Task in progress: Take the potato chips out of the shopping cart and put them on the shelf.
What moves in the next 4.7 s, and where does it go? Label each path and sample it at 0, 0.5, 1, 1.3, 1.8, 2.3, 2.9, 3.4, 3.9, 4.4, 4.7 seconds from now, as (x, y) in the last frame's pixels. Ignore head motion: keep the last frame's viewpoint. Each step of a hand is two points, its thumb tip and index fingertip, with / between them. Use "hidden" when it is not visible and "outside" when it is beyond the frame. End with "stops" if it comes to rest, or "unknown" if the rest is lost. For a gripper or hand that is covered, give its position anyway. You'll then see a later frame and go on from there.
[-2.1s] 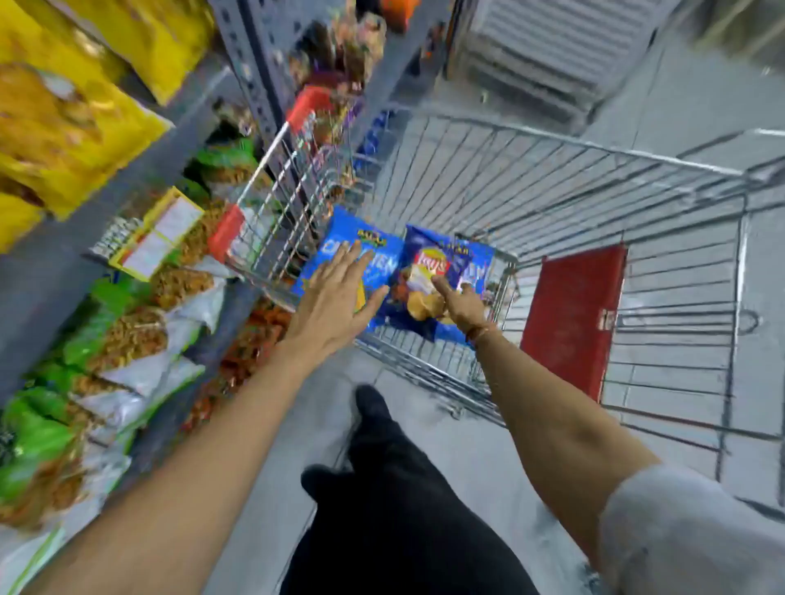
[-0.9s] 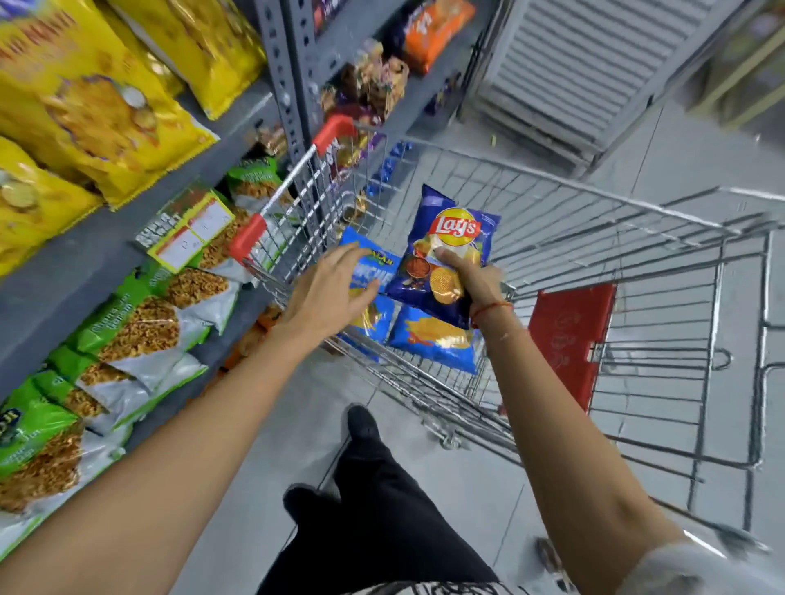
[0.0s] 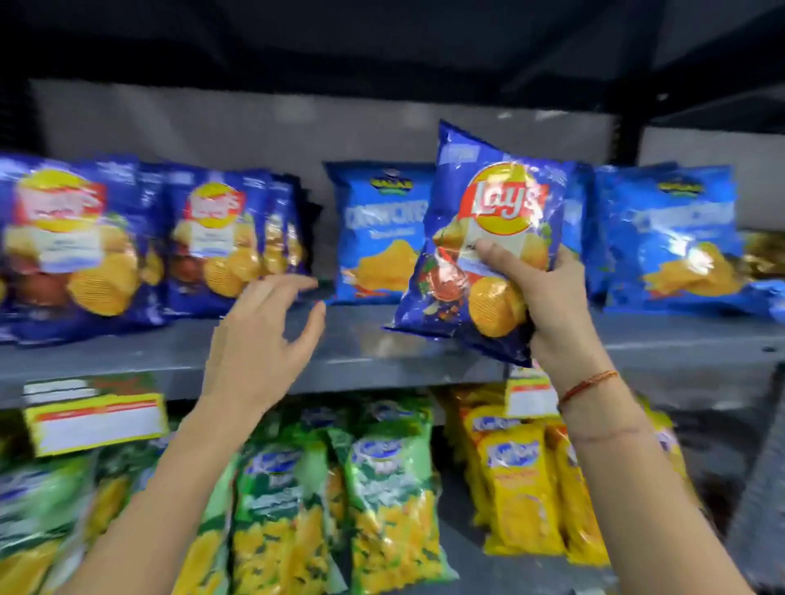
dark blue Lay's chips bag: (486, 245) (268, 230) (234, 253) (237, 250) (237, 250) hidden hidden hidden hidden hidden hidden
left hand: (320, 306)/(314, 288) (227, 351)/(202, 362) (229, 361)/(208, 363) (238, 351)/(213, 344) (545, 378)/(526, 369) outside outside outside outside outside outside/(775, 312)
right hand: (474, 254)/(490, 236) (236, 233)/(274, 217) (189, 264)/(256, 238) (263, 261)/(304, 244) (646, 345)/(658, 345) outside outside outside outside outside outside

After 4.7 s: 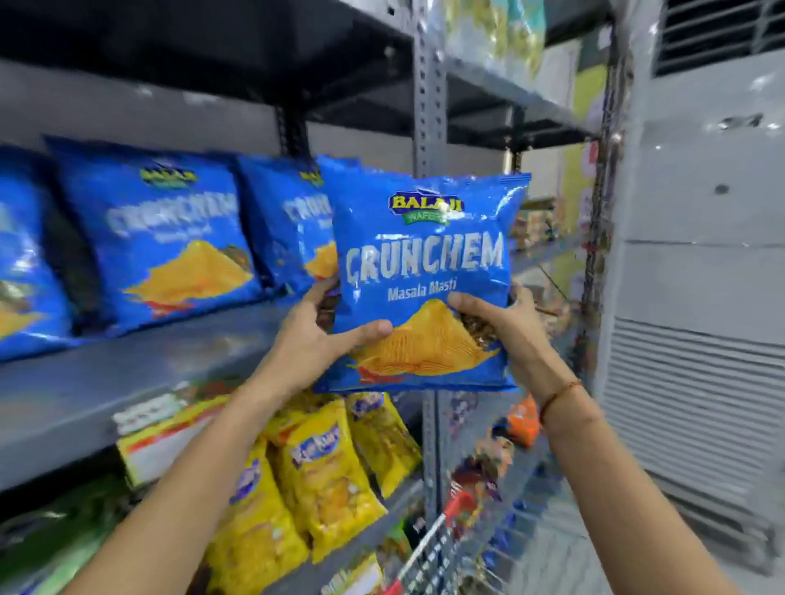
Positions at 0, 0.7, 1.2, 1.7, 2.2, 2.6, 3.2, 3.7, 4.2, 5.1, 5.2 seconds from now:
blue Balaji Crunchem chips bag: (421, 282) (198, 240) (194, 246) stops
blue Balaji Crunchem chips bag: outside outside outside outside outside outside outside outside (458, 416) outside outside
left hand: (392, 323)/(362, 284) (174, 273)/(127, 245) (171, 267)/(94, 222) (399, 384)/(398, 369) (506, 594)/(501, 583) outside outside outside (428, 468)/(397, 432) outside outside
right hand: (447, 307)/(460, 282) (223, 248)/(231, 229) (249, 240)/(279, 224) (431, 362)/(436, 364) outside outside outside outside (468, 452)/(480, 433) outside outside

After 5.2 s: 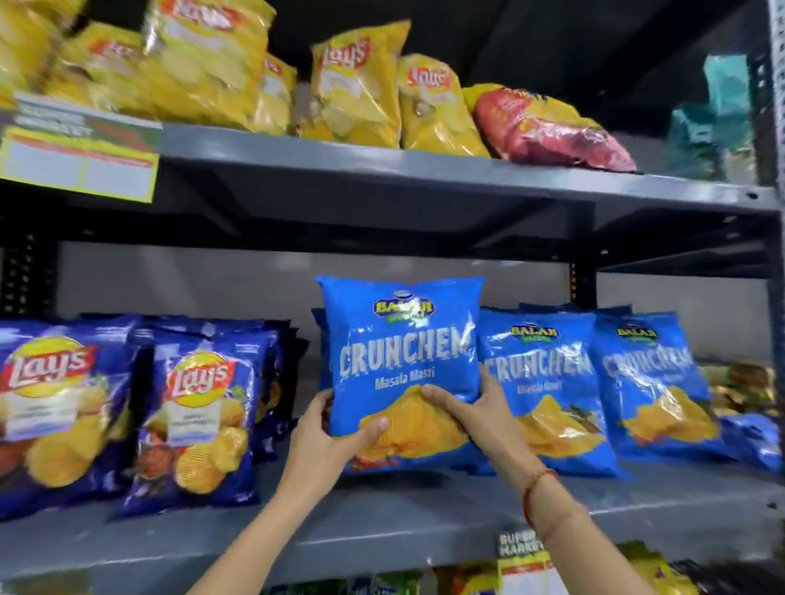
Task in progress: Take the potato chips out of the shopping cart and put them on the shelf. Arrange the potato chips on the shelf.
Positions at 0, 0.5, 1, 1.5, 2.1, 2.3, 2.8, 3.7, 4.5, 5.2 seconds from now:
dark blue Lay's chips bag: (199, 418) (199, 418) (199, 418) (206, 415) (187, 400) (187, 401) (183, 401) (181, 408) stops
blue Balaji Crunchem chips bag: (404, 373) (392, 395) (395, 401) (395, 401) (395, 401) (395, 401) (395, 401) (395, 401) (388, 386) (397, 394)
left hand: (396, 429)/(355, 392) (375, 432)/(347, 410) (298, 471)/(267, 424) (152, 541)/(109, 541) (152, 542)/(116, 548) (152, 543)/(116, 549) (151, 544)/(117, 545) (342, 408)/(311, 381) (378, 454)/(343, 377) (447, 353)/(426, 319)
right hand: (423, 394)/(435, 366) (407, 406)/(429, 389) (379, 393)/(415, 349) (179, 481)/(243, 417) (162, 480)/(225, 424) (158, 483)/(225, 426) (169, 465)/(182, 392) (412, 401)/(453, 371) (400, 435)/(426, 378) (487, 369)/(515, 336)

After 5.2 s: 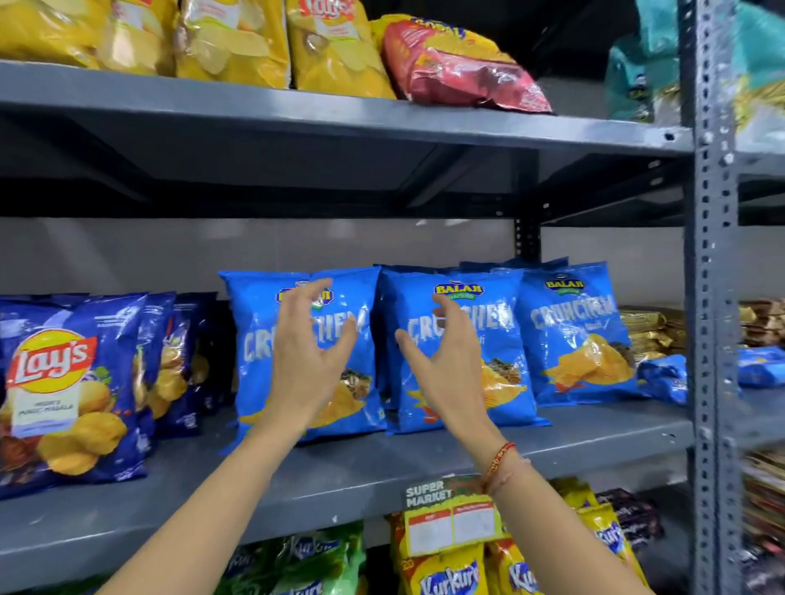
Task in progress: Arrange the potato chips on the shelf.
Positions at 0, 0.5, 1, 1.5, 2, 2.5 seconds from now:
left hand: (351, 315)/(331, 281) (462, 360)/(401, 334) (463, 372)/(408, 331) (412, 361)/(381, 310) (253, 323)/(240, 333) (267, 334)/(247, 325)
right hand: (400, 329)/(431, 294) (494, 326)/(517, 331) (488, 331)/(488, 336) (514, 325)/(523, 318) (332, 340)/(371, 329) (329, 351)/(356, 324)

